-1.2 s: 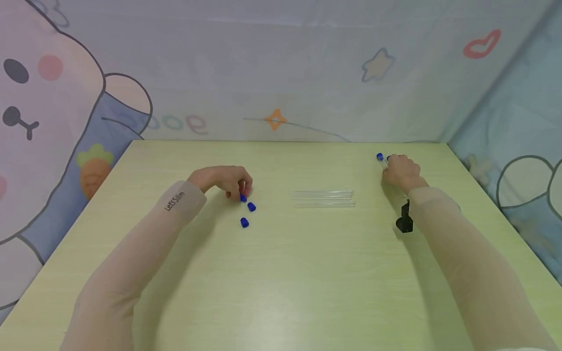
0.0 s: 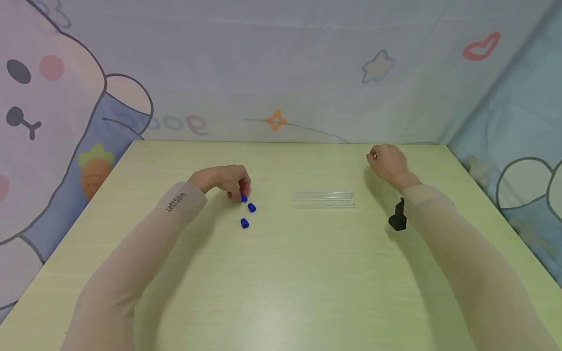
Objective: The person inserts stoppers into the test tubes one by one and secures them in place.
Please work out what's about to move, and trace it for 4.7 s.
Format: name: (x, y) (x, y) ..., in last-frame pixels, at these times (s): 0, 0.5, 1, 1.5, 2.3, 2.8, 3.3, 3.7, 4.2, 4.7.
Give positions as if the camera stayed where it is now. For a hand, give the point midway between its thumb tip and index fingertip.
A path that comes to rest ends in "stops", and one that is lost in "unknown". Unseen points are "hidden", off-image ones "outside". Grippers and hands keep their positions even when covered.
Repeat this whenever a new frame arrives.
clear test tube: (323, 193) (323, 193) (323, 193) (323, 193) (323, 194) (324, 192) (328, 174) (329, 154) (330, 149) (330, 147)
blue stopper: (244, 199) (244, 198) (245, 199) (244, 199) (244, 199) (245, 198) (244, 198) (245, 198) (247, 192) (257, 172)
left hand: (242, 198) (242, 198) (242, 198) (242, 198) (242, 198) (243, 198) (242, 198) (242, 197) (245, 192) (254, 173)
right hand: (362, 158) (345, 157) (328, 164) (319, 178) (314, 191) (315, 189) (318, 174) (317, 157) (317, 152) (317, 150)

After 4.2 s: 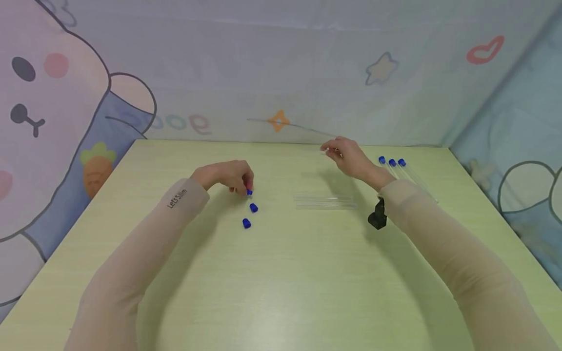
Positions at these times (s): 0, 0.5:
blue stopper: (249, 192) (259, 172)
left hand: (247, 192) (256, 173)

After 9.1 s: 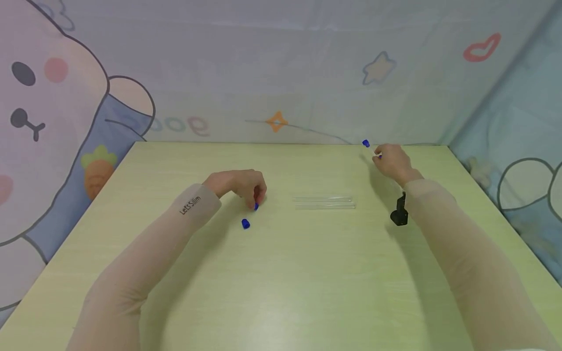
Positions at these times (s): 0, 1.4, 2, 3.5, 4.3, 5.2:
clear test tube: (378, 156) (380, 170) hidden (385, 176) stops
blue stopper: (366, 143) (373, 160) stops
clear test tube: (323, 199) (323, 199) (323, 199) (323, 199) (323, 198) (325, 182)
right hand: (367, 156) (371, 168) (359, 163) (318, 178) (312, 194) (314, 184)

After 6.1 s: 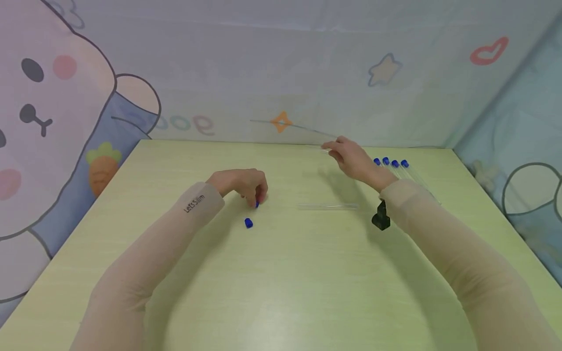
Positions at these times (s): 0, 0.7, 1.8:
blue stopper: (256, 205) (261, 176) (276, 147)
left hand: (256, 204) (263, 179) (274, 150)

